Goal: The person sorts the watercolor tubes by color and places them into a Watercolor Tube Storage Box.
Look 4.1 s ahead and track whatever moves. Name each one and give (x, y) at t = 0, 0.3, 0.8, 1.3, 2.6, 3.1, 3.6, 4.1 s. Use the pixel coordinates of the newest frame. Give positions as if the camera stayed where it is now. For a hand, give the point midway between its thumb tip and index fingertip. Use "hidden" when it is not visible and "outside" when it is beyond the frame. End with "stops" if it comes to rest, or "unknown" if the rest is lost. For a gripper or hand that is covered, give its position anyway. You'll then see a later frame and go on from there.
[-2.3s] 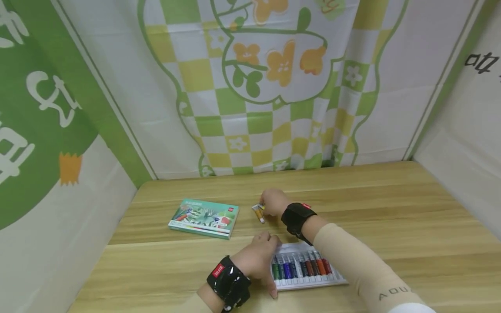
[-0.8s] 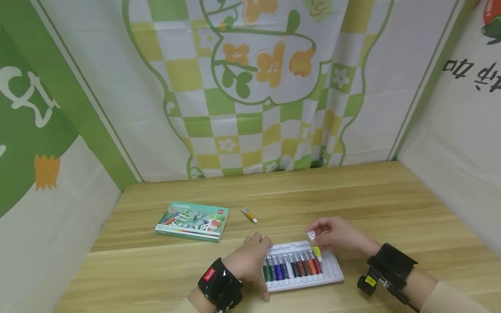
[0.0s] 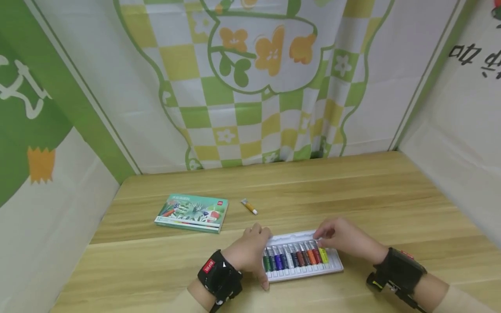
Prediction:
lemon yellow paint tube: (323, 254) (323, 254) (322, 254) (324, 257) (333, 253) stops
ochre yellow paint tube: (249, 206) (249, 206) (249, 206) (249, 206) (249, 207) (251, 207) (280, 217) (326, 249)
right hand: (307, 242) (311, 250) (312, 255) (305, 247) (238, 205) (241, 205) (266, 212) (309, 239)

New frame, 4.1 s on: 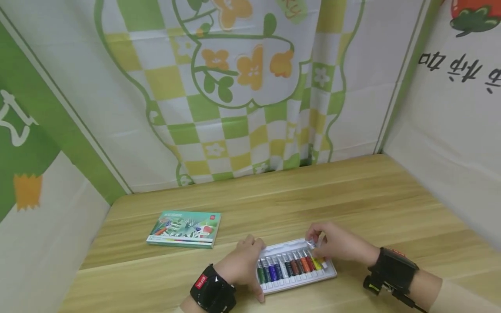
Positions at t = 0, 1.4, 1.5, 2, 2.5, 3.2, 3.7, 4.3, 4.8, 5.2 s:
ochre yellow paint tube: (318, 255) (322, 258) (321, 259) (321, 259) (321, 259) (309, 230) stops
white tray of paint tubes: (294, 265) (294, 265) (294, 265) (294, 265) (295, 264) (288, 239) (285, 233) stops
left hand: (258, 270) (258, 270) (258, 270) (258, 270) (258, 269) (254, 247) (255, 240) (255, 239) (261, 251) (262, 250)
right hand: (300, 246) (312, 258) (313, 258) (312, 260) (312, 259) (298, 228) (286, 230) (298, 227) (292, 234) (301, 225)

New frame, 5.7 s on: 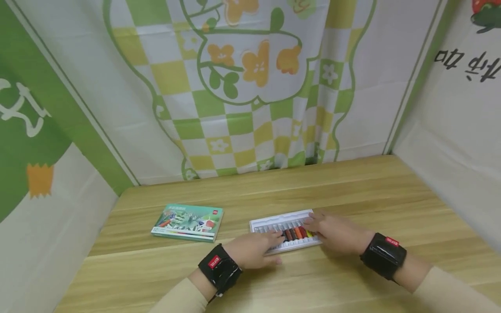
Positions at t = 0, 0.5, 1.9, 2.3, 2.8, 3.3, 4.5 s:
white tray of paint tubes: (285, 232) (285, 232) (285, 232) (283, 231) (292, 245) (291, 244) (296, 227)
left hand: (276, 247) (272, 244) (231, 217) (242, 224) (263, 214) (259, 210) (267, 212)
right hand: (300, 228) (288, 228) (296, 200) (290, 212) (303, 237) (287, 227) (296, 216)

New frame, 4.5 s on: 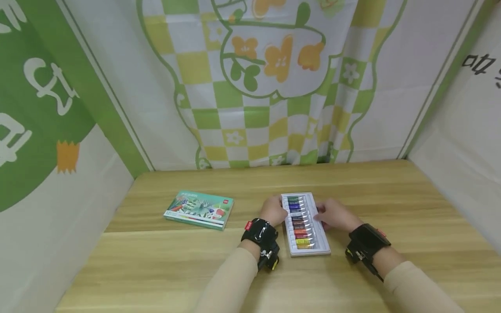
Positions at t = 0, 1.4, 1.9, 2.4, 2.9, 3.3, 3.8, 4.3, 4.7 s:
white tray of paint tubes: (305, 223) (305, 227) (310, 235) (312, 245) (313, 245) (312, 246) (308, 249) (306, 249) (303, 245)
teal illustrated watercolor box: (199, 210) (207, 209) (230, 203) (248, 205) (252, 206) (254, 207) stops
left hand: (276, 207) (224, 212) (245, 210) (262, 215) (250, 208) (239, 201) stops
right hand: (305, 213) (307, 213) (310, 218) (312, 226) (316, 232) (317, 234) (309, 234) (305, 232) (302, 228)

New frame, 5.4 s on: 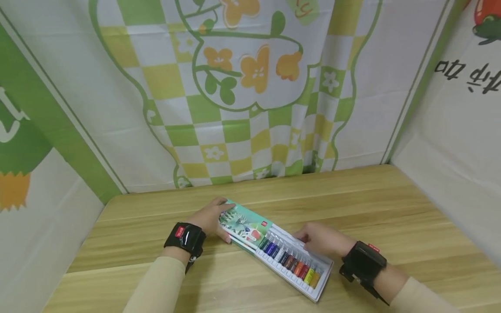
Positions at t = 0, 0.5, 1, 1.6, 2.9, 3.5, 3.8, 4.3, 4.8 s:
white tray of paint tubes: (292, 263) (278, 251) (269, 246) (258, 240) (249, 230) (247, 230) hidden hidden hidden
teal illustrated watercolor box: (243, 225) (243, 226) (242, 227) (242, 226) (243, 227) (243, 226) (242, 226) (242, 226) (253, 231)
left hand: (227, 219) (227, 220) (227, 223) (227, 222) (226, 222) (219, 212) (219, 213) (219, 216) (224, 226)
right hand: (291, 242) (279, 234) unknown

